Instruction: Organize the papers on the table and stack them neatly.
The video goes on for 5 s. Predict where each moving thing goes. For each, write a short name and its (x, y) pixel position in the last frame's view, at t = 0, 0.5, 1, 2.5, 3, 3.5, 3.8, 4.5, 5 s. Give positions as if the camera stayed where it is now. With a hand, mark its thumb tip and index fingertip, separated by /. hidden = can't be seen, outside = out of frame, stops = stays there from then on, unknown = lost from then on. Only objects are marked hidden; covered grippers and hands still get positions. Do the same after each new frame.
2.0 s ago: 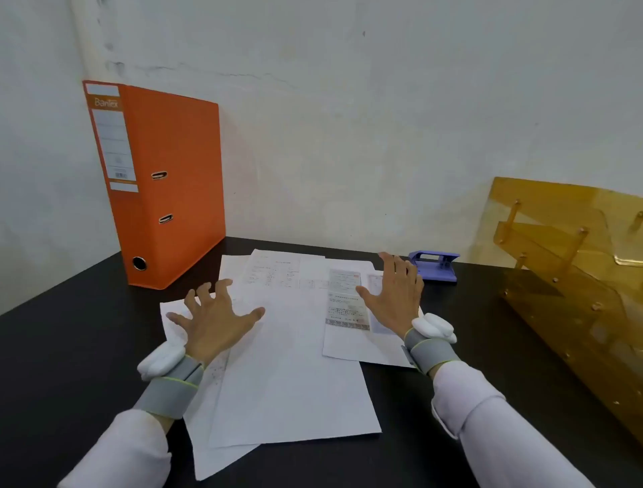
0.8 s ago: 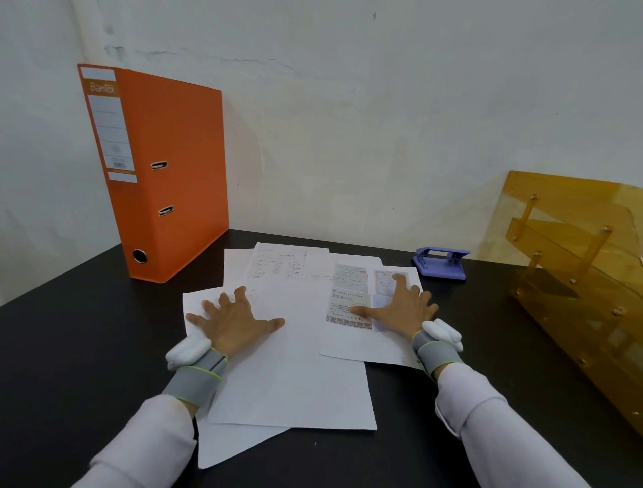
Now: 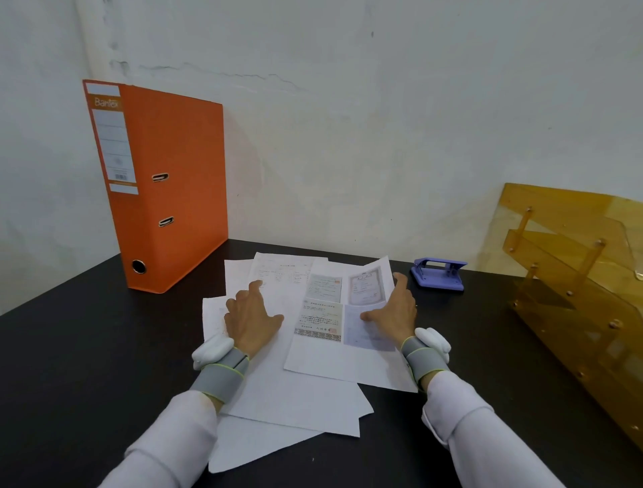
stack of white printed papers: (303, 337) (302, 338) (303, 336) (305, 329) (304, 328) (302, 326) (299, 326) (308, 319) (319, 293)
left hand: (282, 313)/(258, 279) (267, 324)/(216, 296) (253, 308)/(238, 287) (260, 289)/(248, 285) (272, 285)/(267, 288) (277, 283)/(263, 275) (274, 287)/(264, 282) (285, 292)/(269, 284) (286, 275)/(275, 268)
right hand: (359, 315)/(393, 276) (351, 311)/(392, 286) (351, 312)/(391, 285) (360, 296)/(364, 288) (343, 295)/(355, 287) (338, 296)/(349, 284) (339, 300)/(344, 286) (347, 301)/(349, 286) (357, 272)/(361, 259)

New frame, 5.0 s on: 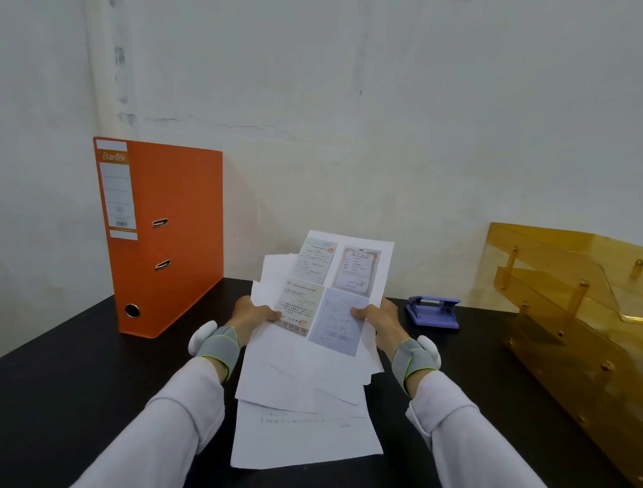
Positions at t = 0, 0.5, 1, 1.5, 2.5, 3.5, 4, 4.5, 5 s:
stack of white printed papers: (313, 337) (330, 274) (332, 260) (332, 271) stops
left hand: (280, 318)/(269, 311) (298, 254)/(289, 243) (301, 234)/(287, 225) (301, 234)/(286, 232) (297, 258)/(289, 256) (291, 260)/(287, 263) (290, 263)/(286, 265) (292, 268)/(287, 269) (292, 269)/(288, 269)
right hand: (351, 314)/(355, 300) (373, 250)/(380, 238) (373, 236)/(388, 230) (366, 246)/(380, 239) (385, 272)/(377, 266) (385, 272)/(385, 263) (385, 271)/(381, 264) (388, 271)/(384, 264) (391, 273)/(386, 266)

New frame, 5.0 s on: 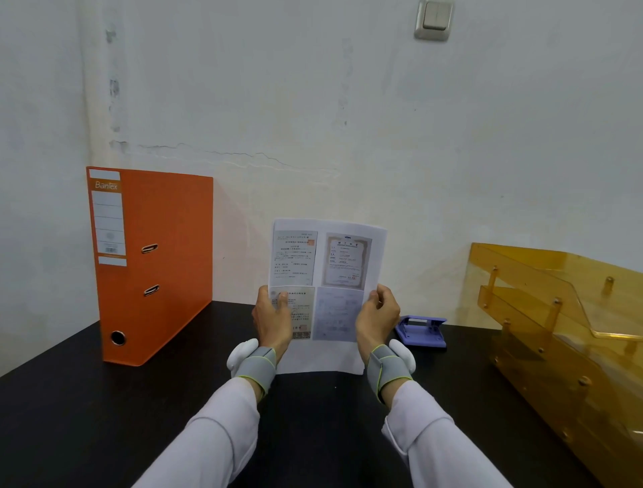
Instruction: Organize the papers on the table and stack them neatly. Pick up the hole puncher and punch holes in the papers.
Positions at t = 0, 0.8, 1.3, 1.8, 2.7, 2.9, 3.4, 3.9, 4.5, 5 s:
stack of white printed papers: (323, 295) (323, 298) (326, 304) (325, 309) (326, 322) (323, 323) (325, 323) (325, 323) (317, 321) (311, 336)
purple hole puncher: (421, 332) (421, 332) (421, 332) (421, 332) (414, 318) (412, 316) (411, 315) (407, 314) (403, 313) (405, 345)
left hand: (282, 290)/(278, 291) (286, 287)/(284, 288) (291, 294)/(288, 291) (292, 302)/(290, 299) (299, 322)/(295, 320) (298, 323)/(295, 320) (298, 323)/(296, 319) (298, 323)/(294, 321) (289, 328)/(285, 325) (279, 338)/(275, 335)
right hand: (378, 293)/(374, 286) (377, 290)/(372, 282) (375, 300)/(366, 290) (379, 303)/(376, 299) (407, 312)/(422, 325) (410, 311)/(415, 315) (413, 315)/(419, 313) (410, 320)/(410, 314) (412, 314)/(407, 308) (412, 330)/(404, 327)

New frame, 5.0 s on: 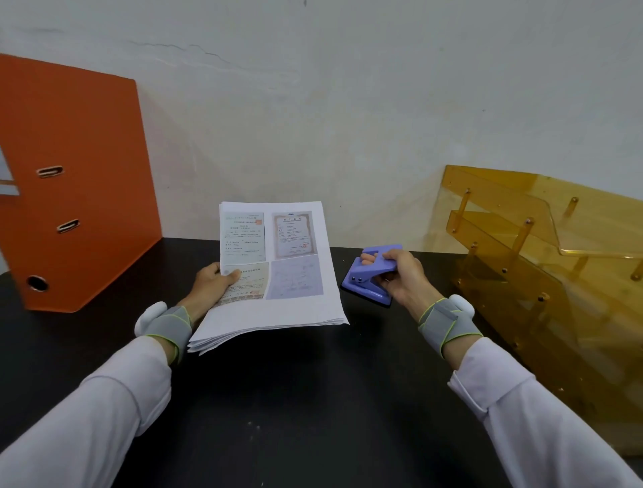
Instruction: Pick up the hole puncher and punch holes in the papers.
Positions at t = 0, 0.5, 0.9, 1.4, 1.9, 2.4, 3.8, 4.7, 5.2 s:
stack of white printed papers: (273, 270) (267, 290) (271, 304) (276, 314) (290, 318) (295, 322) (296, 326) (296, 322) (295, 320)
purple hole puncher: (373, 274) (365, 304) (361, 321) stops
left hand: (238, 274)/(235, 271) (229, 292)/(226, 289) (231, 302)/(228, 298) (237, 306)/(235, 303) (252, 304)/(250, 302) (255, 308)/(252, 306) stops
right hand: (380, 258)/(372, 255) (370, 286)/(364, 284) (365, 302)/(357, 301) (363, 301)/(355, 303) (363, 300)/(354, 302) (365, 299)/(361, 307) (355, 288)/(367, 288) (361, 271)/(367, 277) (364, 296)/(364, 287)

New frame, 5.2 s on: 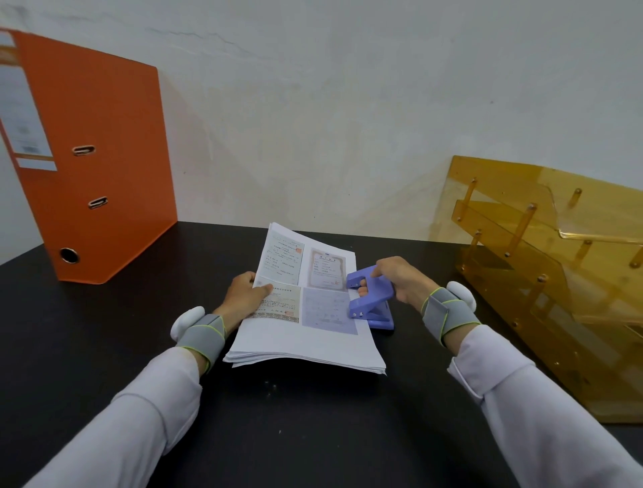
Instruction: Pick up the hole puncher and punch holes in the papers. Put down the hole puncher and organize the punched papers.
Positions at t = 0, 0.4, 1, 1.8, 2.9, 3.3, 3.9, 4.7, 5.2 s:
stack of white printed papers: (305, 298) (305, 296) (303, 292) (301, 291) (300, 292) (300, 287) (302, 286) (308, 212) (300, 213)
purple hole puncher: (371, 298) (376, 294) (388, 266) (380, 228) (379, 230) (395, 239) stops
left hand: (269, 285)/(267, 284) (268, 285)/(264, 284) (265, 283)/(263, 282) (265, 280)/(266, 279) (264, 280)/(264, 279) (262, 279)/(262, 278) (262, 279)/(261, 279) (262, 215)/(263, 213) (255, 216)/(255, 215)
right hand: (372, 276)/(371, 269) (382, 277)/(380, 267) (400, 256)/(396, 248) (394, 220)/(401, 224) (387, 230)/(392, 229) (371, 236)/(369, 237) (350, 273)/(350, 271) (364, 223)/(361, 217) (357, 220)/(352, 214)

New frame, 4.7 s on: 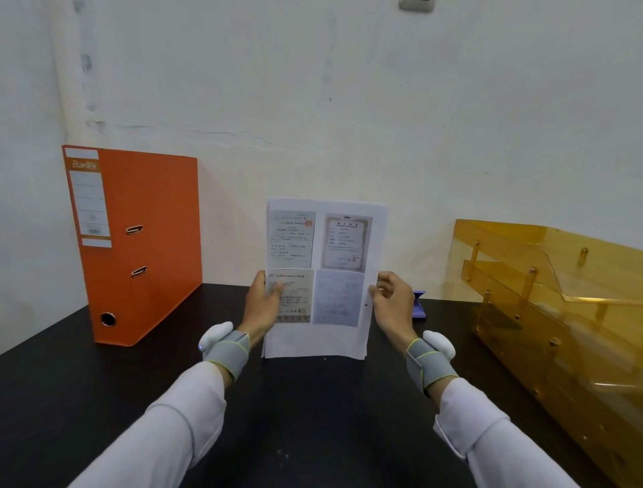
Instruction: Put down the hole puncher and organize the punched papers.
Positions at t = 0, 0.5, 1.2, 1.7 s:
stack of white printed papers: (320, 277) (313, 278) (295, 335) (293, 353)
left hand: (280, 281)/(280, 278) (273, 281)/(273, 280) (263, 328)/(254, 319) (260, 346)/(245, 329)
right hand: (373, 287)/(369, 280) (366, 284)/(361, 278) (343, 334)/(347, 320) (338, 353)/(341, 340)

